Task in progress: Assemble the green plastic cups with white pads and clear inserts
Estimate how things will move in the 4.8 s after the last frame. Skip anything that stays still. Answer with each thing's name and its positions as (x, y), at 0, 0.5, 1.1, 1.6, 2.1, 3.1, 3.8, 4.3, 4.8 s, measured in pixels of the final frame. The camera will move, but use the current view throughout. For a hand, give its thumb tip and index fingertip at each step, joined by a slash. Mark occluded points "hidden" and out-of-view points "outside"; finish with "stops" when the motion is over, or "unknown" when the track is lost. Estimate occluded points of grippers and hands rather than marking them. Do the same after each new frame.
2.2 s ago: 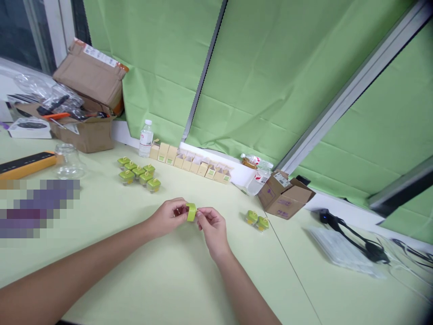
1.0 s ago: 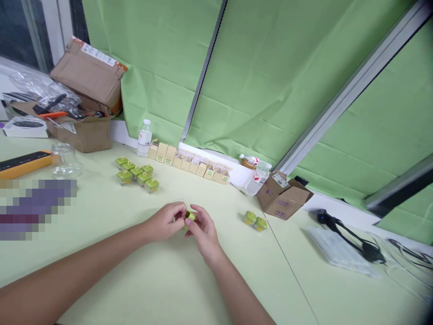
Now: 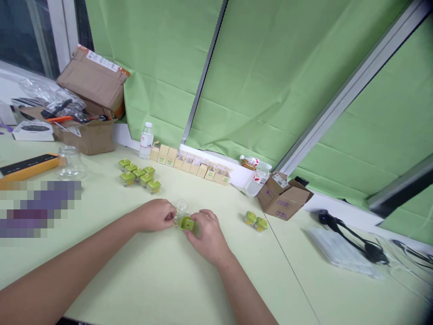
left hand: (169, 221)/(166, 223) (171, 216)/(165, 221) (171, 216)/(166, 221) (170, 218)/(168, 222) (167, 222)/(167, 222) (184, 221)/(187, 222) (191, 215)/(191, 212) (190, 214)/(190, 213) (194, 217)/(189, 211)
right hand: (189, 232)/(190, 221) (187, 234)/(187, 221) (185, 238)/(186, 223) (184, 239)/(185, 223) (191, 226)/(190, 220) (192, 220)/(189, 216) (199, 214)/(196, 213) (193, 217)/(194, 211) (194, 217)/(193, 215)

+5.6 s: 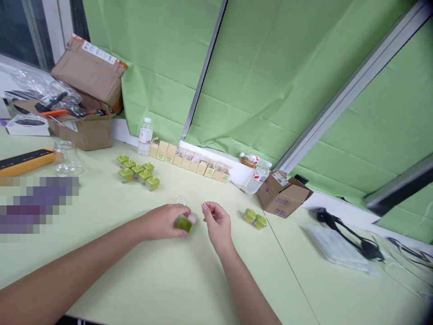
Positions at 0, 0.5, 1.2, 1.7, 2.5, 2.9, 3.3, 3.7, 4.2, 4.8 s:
green plastic cup: (183, 223) (186, 223) (184, 221) (183, 226) (184, 226) (183, 224) (186, 219) (193, 214) (194, 218) (193, 217)
left hand: (185, 232)/(190, 221) (182, 230)/(188, 222) (184, 228)/(192, 222) (180, 233)/(186, 229) (180, 233)/(187, 229) (182, 233)/(191, 229) (188, 226)/(193, 221) (189, 220)/(196, 210) (186, 222)/(197, 216) (187, 214)/(189, 220)
right hand: (204, 206)/(203, 206) (198, 214)/(195, 212) (194, 223)/(188, 226) (193, 228)/(189, 234) (191, 228)/(186, 231) (189, 227)/(186, 232) (192, 223)/(187, 220) (193, 212)/(192, 214) (192, 214)/(195, 216) (192, 215)/(195, 216)

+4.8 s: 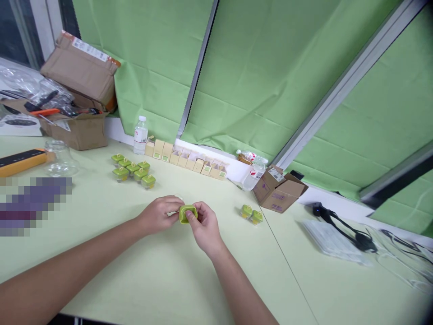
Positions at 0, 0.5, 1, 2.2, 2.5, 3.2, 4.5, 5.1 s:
green plastic cup: (188, 214) (185, 215) (183, 215) (179, 205) (177, 201) (180, 203) stops
left hand: (182, 211)/(185, 217) (179, 211)/(186, 216) (183, 202)/(182, 215) (181, 194)/(177, 208) (180, 191)/(177, 203) (178, 193)/(174, 207) (180, 195)/(181, 206) (179, 196)/(179, 208)
right hand: (187, 212)/(190, 213) (184, 215)/(189, 215) (182, 214)/(183, 211) (187, 221)/(185, 211) (188, 212)/(192, 202) (191, 208)/(192, 204) (187, 210)/(189, 203) (186, 212)/(187, 206)

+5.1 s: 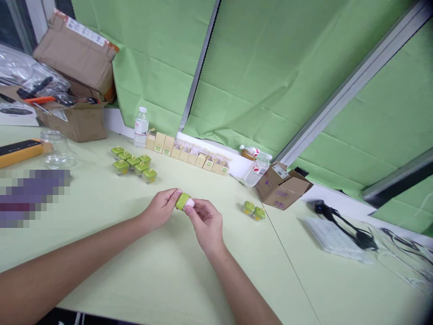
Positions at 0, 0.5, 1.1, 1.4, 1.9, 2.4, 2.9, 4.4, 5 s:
green plastic cup: (182, 201) (182, 202) (183, 200) (182, 200) (183, 200) (182, 199) (179, 202) (177, 201) (174, 191)
white pad: (189, 204) (189, 205) (190, 203) (189, 203) (190, 203) (189, 202) (182, 208) (180, 208) hidden
left hand: (181, 192)/(180, 203) (182, 191)/(181, 203) (182, 189)/(183, 201) (181, 190)/(182, 201) (182, 190)/(184, 203) (184, 188)/(187, 199) (186, 196)/(185, 210) (186, 195)/(184, 209) (175, 185)/(167, 192)
right hand: (188, 208)/(190, 202) (188, 209)/(190, 203) (197, 202)/(192, 198) (196, 203)/(191, 198) (196, 202)/(198, 196) (196, 200)/(199, 195) (180, 211)/(184, 204) (179, 215)/(181, 204) (191, 207)/(195, 198)

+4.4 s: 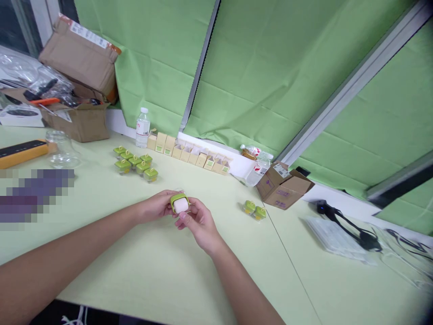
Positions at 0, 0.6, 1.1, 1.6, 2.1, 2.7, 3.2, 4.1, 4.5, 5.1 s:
green plastic cup: (178, 200) (175, 189) (177, 188) (175, 194) (180, 210) (179, 216) (180, 217) (234, 217) (257, 218) (259, 220)
clear plastic insert: hidden (177, 199) (177, 199) (176, 200) (179, 216) (178, 222) (178, 224) (233, 224) (256, 225) (258, 225)
left hand: (187, 193)/(184, 208) (176, 184)/(167, 191) (178, 183)/(174, 187) (180, 189)/(182, 188) (185, 202)/(183, 208) (186, 207)/(181, 211) (186, 211)/(185, 213) (184, 205)/(178, 209) (185, 208)/(177, 212) (158, 177)/(160, 170)
right hand: (180, 213)/(182, 202) (192, 205)/(195, 197) (189, 206)/(192, 198) (191, 206)/(193, 198) (177, 219)/(184, 199) (180, 225)/(179, 206) (180, 225)/(180, 209) (236, 221)/(238, 222) (260, 222)/(258, 216) (221, 205)/(218, 197)

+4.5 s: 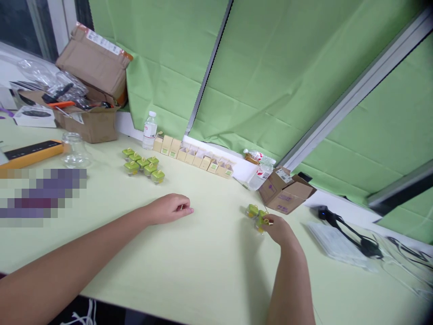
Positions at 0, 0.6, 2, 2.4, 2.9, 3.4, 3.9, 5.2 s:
green plastic cup: (158, 175) (160, 177) (195, 192) (198, 203) (197, 208) (196, 206) (188, 198) (184, 202)
white pad: hidden hidden (198, 200) (198, 209) (198, 213) (198, 217) (195, 213) (196, 212)
left hand: (192, 210)/(184, 214) (165, 179)/(167, 172) (195, 196)/(194, 189) (193, 213)/(204, 196) (190, 215)/(209, 203) (189, 214)/(205, 199) (185, 196)/(191, 191) (196, 207)/(194, 209)
right hand: (263, 225)/(261, 220) (226, 208)/(223, 200) (200, 205)/(199, 201) (197, 205)/(195, 207) (194, 211)/(193, 205) (198, 216)/(193, 206) (197, 217)/(193, 204) (194, 213)/(192, 209)

